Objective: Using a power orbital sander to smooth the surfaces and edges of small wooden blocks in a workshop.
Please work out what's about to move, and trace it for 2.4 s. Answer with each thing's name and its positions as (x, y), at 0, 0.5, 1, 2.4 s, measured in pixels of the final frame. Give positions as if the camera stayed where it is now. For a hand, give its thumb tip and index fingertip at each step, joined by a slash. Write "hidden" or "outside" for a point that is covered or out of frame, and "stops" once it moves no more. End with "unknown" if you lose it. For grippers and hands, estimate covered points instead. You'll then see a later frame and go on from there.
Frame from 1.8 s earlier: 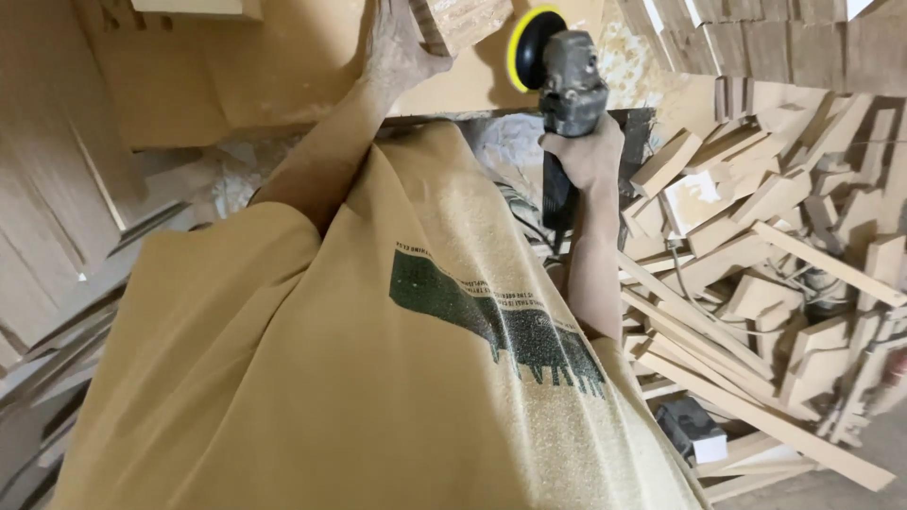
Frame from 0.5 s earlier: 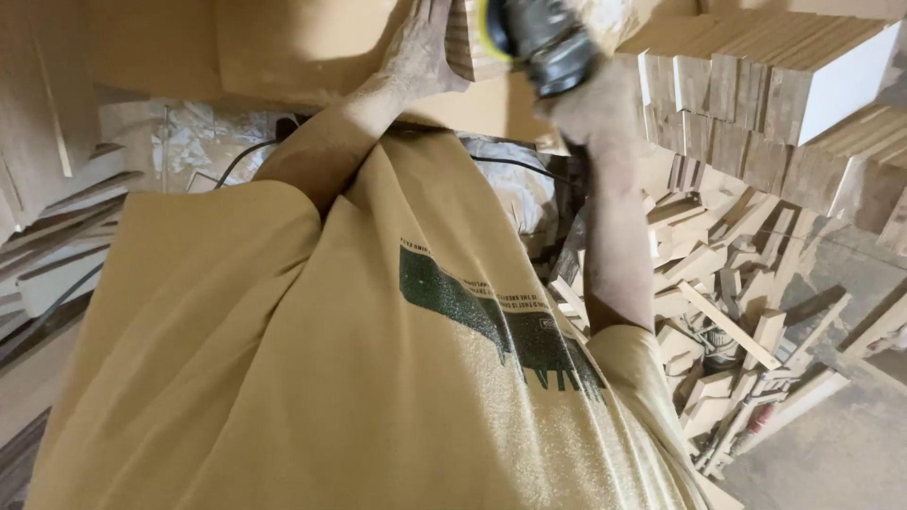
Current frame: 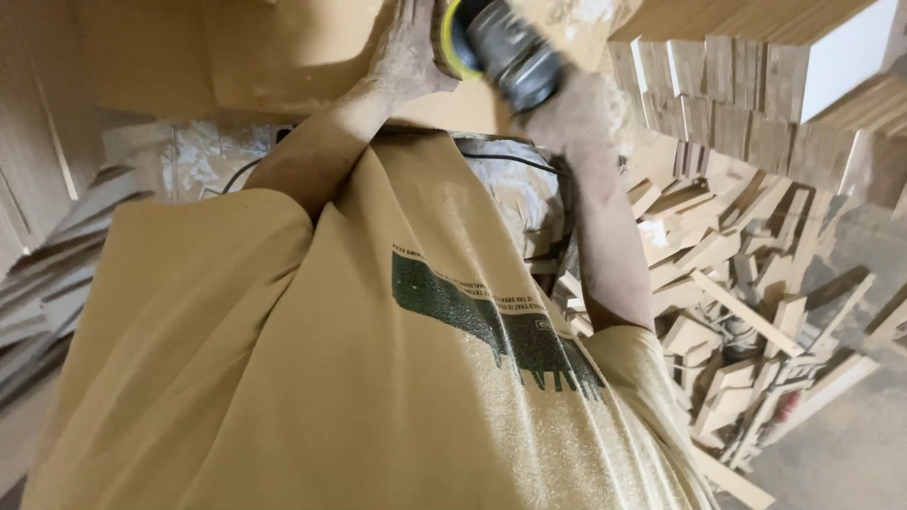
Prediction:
black power sander with yellow disc: (519, 68) (530, 102) (522, 121) (557, 78)
stack of small wooden blocks: (451, 42) (450, 48) (463, 42) (469, 41)
left hand: (466, 85)/outside (448, 74)/(432, 12) (454, 81)/(438, 68) (456, 82)/outside
right hand: (522, 122)/(538, 75) (537, 156)/(552, 111) (531, 172)/(547, 121) (553, 137)/(570, 83)

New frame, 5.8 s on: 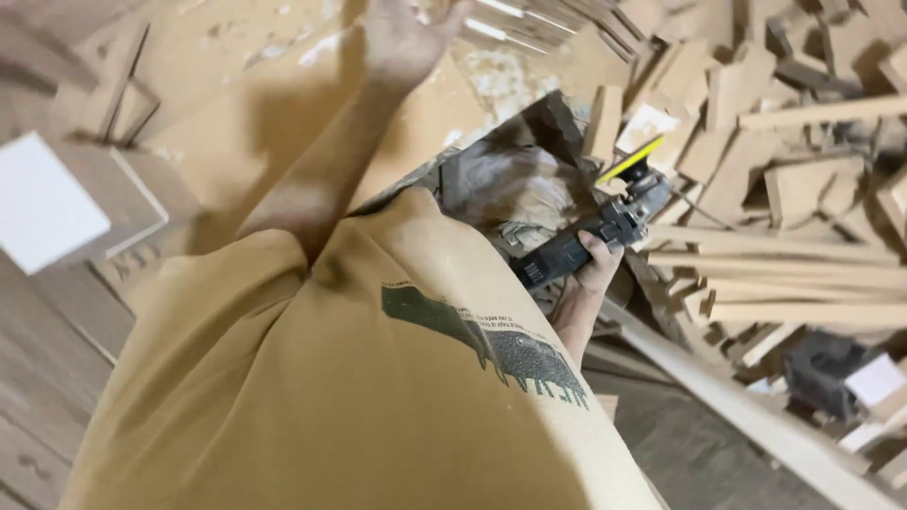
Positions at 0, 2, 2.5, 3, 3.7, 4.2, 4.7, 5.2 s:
black power sander with yellow disc: (602, 227) (636, 265) (604, 239) (563, 231) (545, 225) (476, 171) (379, 137) (370, 119)
stack of small wooden blocks: hidden hidden (449, 69) (375, 131) (375, 127) (377, 136) (349, 146) (365, 148)
right hand: (583, 235)/(593, 218) (616, 264)/(628, 250) (588, 246)/(591, 231) (543, 243)/(549, 222) (526, 239)/(531, 223) (460, 202)/(473, 192) (398, 171)/(404, 137) (395, 149)/(387, 114)

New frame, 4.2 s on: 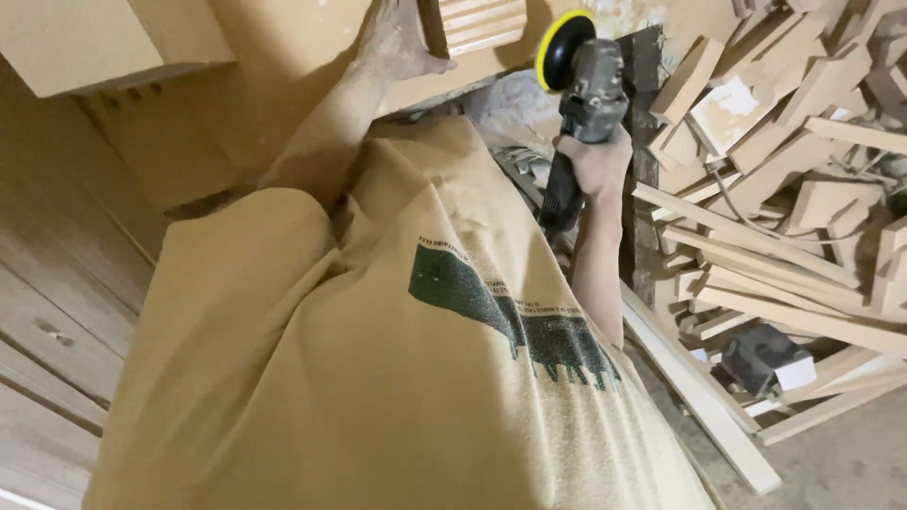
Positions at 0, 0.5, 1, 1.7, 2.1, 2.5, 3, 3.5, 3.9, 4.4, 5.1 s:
black power sander with yellow disc: (590, 111) (496, 32) (493, 4) (560, 33) (511, 78) (502, 78) (564, 5) (527, 69) (580, 70) (604, 150) (596, 150)
stack of small wooden blocks: (476, 23) (441, 25) (460, 34) (468, 10) (475, 7) (490, 14) (472, 23) (458, 15) (473, 22) (508, 5) (475, 6)
left hand: (453, 65)/outside (439, 61)/outside (443, 73)/outside (441, 71)/outside (455, 77)/outside (445, 75)/(416, 14) (440, 68)/outside (444, 69)/outside (442, 64)/outside (506, 51)/outside (463, 49)/outside
right hand: (559, 141)/(573, 133) (508, 85)/(525, 42) (512, 55)/(515, 4) (563, 102)/(565, 56) (484, 119)/(528, 91) (515, 124)/(530, 78) (546, 45)/outside (523, 123)/(540, 79) (569, 121)/(582, 94) (585, 164)/(588, 153) (574, 165)/(574, 158)

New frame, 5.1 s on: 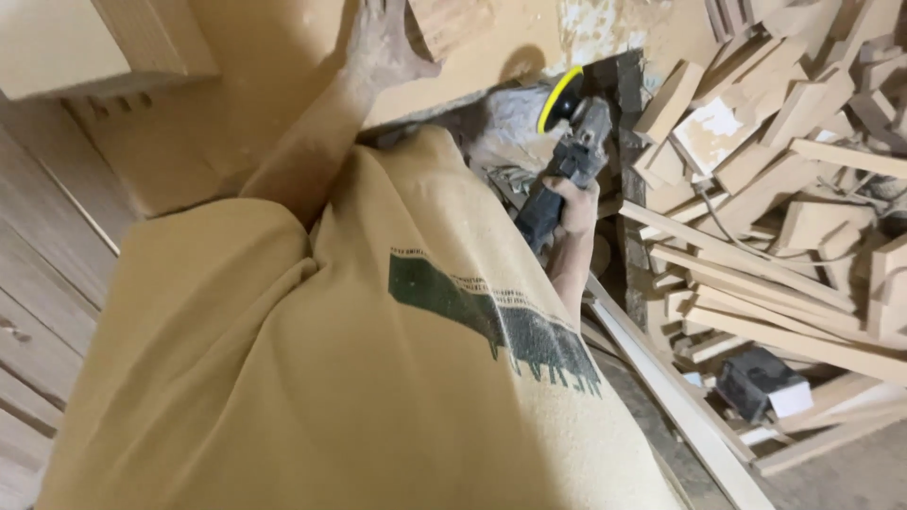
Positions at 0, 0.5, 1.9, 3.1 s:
black power sander with yellow disc: (570, 163) (558, 109) (470, 17) (531, 1)
stack of small wooden blocks: (451, 23) (446, 22) (414, 26) (442, 12)
right hand: (548, 177)/(549, 170) (535, 145)/(547, 132) (496, 75)/(494, 16) (535, 51)/(550, 12)

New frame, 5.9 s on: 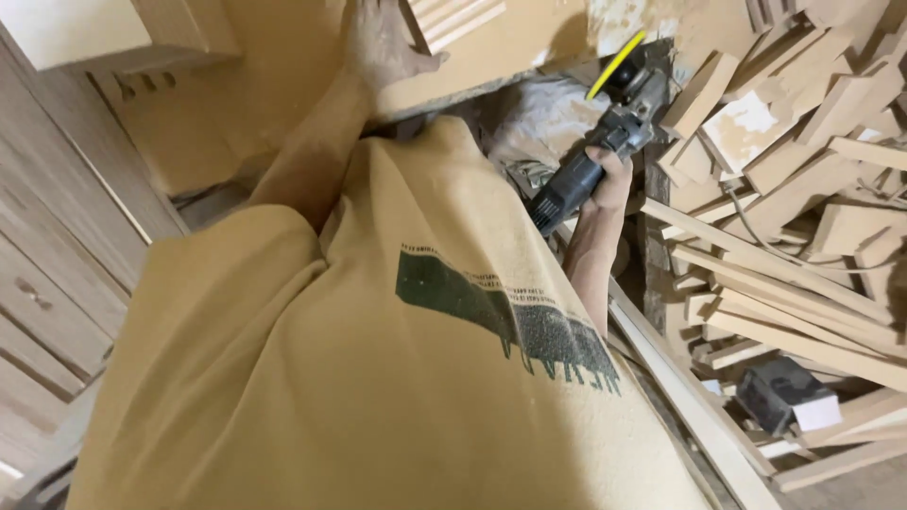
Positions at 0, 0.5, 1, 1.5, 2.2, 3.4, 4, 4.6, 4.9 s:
black power sander with yellow disc: (607, 142) (556, 70) (477, 18) outside outside (542, 44) outside (614, 136) (617, 155)
stack of small wooden blocks: hidden (450, 21) (414, 22) (437, 25) outside (448, 14) (455, 7) outside outside
right hand: (593, 146)/(590, 139) (540, 114)/(558, 90) (468, 62)/(496, 6) (482, 35)/outside (543, 35)/outside (544, 107)/(556, 53) (573, 34)/(575, 9) (600, 143)/(592, 132) (607, 161)/(598, 147)

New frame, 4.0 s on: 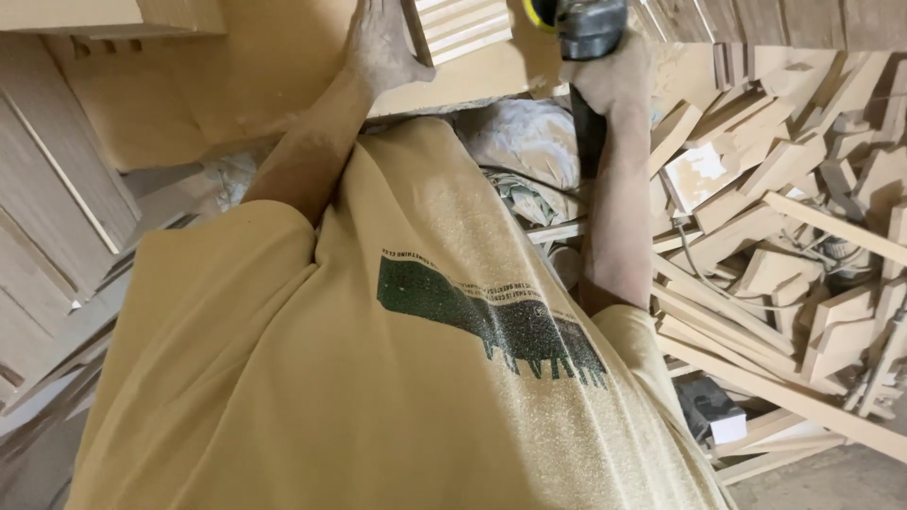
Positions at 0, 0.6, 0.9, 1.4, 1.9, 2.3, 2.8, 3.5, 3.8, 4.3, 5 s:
black power sander with yellow disc: (590, 34) (596, 172) (597, 190) (585, 170) (551, 111) (485, 72) (446, 27) outside (481, 60) (491, 89) (548, 72)
stack of small wooden blocks: (459, 25) (490, 17) (490, 16) (445, 26) (445, 31) (414, 26) (416, 38) (436, 18) outside (439, 12) (447, 31)
left hand: (433, 73)/outside (497, 44)/(470, 14) (474, 43)/(457, 15) (438, 70)/outside (425, 74)/(386, 4) (437, 84)/outside (419, 80)/outside (429, 86)/outside (427, 87)/outside (421, 77)/outside (426, 81)/(389, 6)
right hand: (573, 75)/(577, 52) (584, 178)/(576, 165) (588, 195)/(580, 179) (570, 182)/(567, 169) (531, 153)/(549, 132) (502, 132)/(512, 72) (472, 89)/(472, 29) (524, 61)/(531, 23) (503, 128)/(505, 61) (515, 153)/(519, 88) (541, 141)/(555, 96)

